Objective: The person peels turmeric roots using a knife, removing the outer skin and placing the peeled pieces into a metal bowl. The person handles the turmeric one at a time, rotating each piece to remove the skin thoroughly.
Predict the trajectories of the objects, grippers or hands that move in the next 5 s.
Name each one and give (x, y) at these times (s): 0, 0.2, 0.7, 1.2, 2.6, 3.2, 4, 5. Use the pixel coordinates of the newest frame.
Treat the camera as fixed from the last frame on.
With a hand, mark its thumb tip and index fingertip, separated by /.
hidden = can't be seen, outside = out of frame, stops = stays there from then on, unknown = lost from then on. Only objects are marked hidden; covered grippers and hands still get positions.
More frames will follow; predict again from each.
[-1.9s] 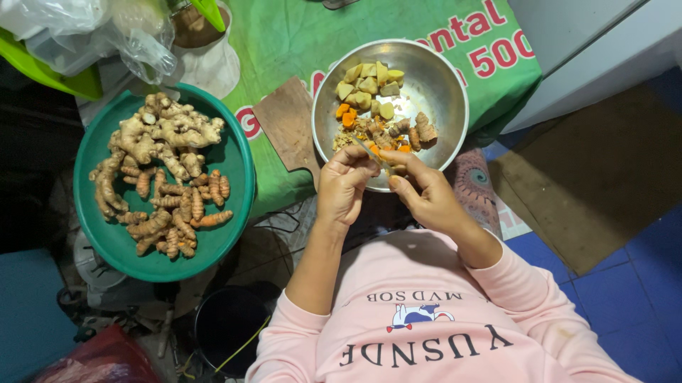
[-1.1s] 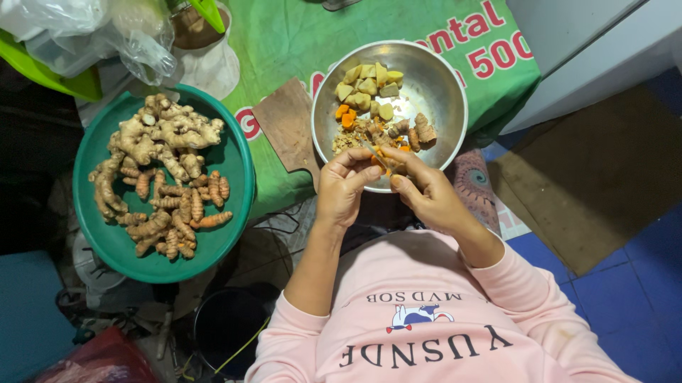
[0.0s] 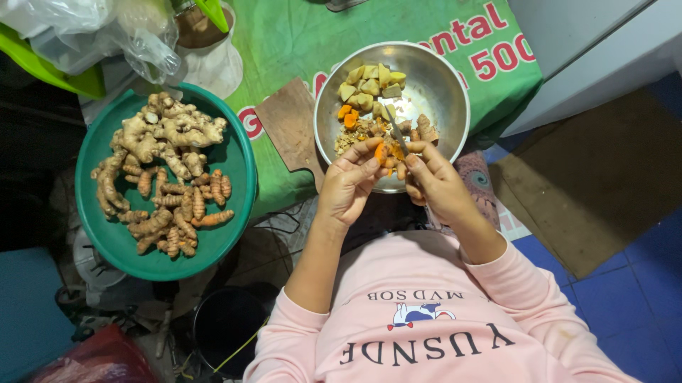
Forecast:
small paring knife: (407, 157) (402, 165) (388, 168) (386, 166) (395, 170) (392, 168) (408, 165) (399, 167)
small orange turmeric piece: (380, 153) (379, 152) (375, 151) (376, 153) (379, 156) (380, 157) (379, 153) (387, 140)
right hand: (412, 157)/(402, 150) (406, 167)/(397, 145) (395, 186)/(387, 152) (392, 179)/(385, 158) (399, 172)/(386, 151) (392, 176)/(384, 149) (412, 158)/(398, 139) (399, 176)/(393, 143)

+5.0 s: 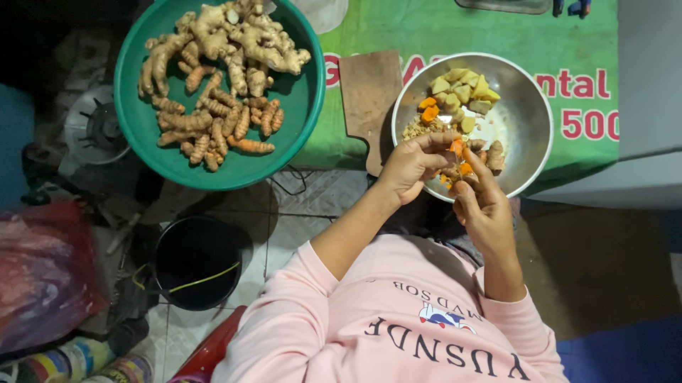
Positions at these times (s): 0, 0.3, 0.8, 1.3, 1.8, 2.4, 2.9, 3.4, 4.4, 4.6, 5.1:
small paring knife: (464, 176) (459, 173) (464, 179) (462, 178) (466, 170) (473, 182) (469, 180) (473, 180) (479, 178) (485, 179) (487, 179)
small orange turmeric piece: (456, 147) (453, 148) (457, 150) (461, 153) (461, 160) (455, 155) (453, 151) (433, 144) (443, 116) stops
left hand: (446, 159)/(453, 138) (448, 159)/(452, 142) (448, 159)/(453, 143) (447, 161)/(455, 146) (451, 165)/(458, 151) (440, 157)/(452, 141) (439, 153)/(447, 140) (429, 150)/(432, 132) (416, 156)/(428, 150) (422, 154)/(429, 142) (429, 147)/(434, 137)
right hand: (460, 184)/(468, 152) (456, 183)/(463, 154) (459, 184)/(466, 156) (461, 184)/(469, 153) (463, 177)/(473, 157) (486, 173)/(469, 168) (478, 173)/(473, 165) (482, 174)/(478, 160) (486, 172)/(480, 162) (493, 171)/(485, 162) (496, 171)/(486, 157)

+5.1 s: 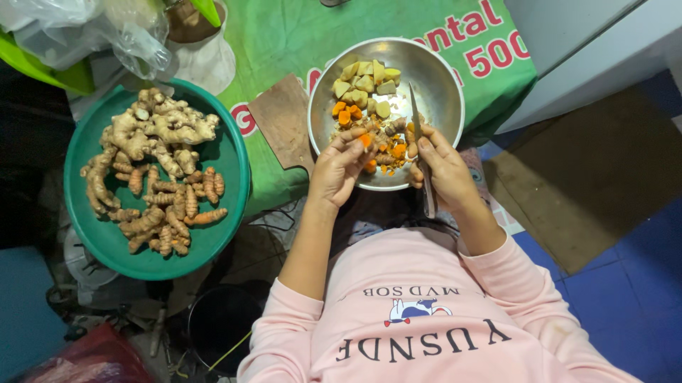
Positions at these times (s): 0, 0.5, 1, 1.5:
small paring knife: (421, 150) (382, 168) stops
right hand: (423, 140)/(412, 130) (385, 176)/(384, 139) (382, 178)/(376, 145) (384, 181)/(374, 149)

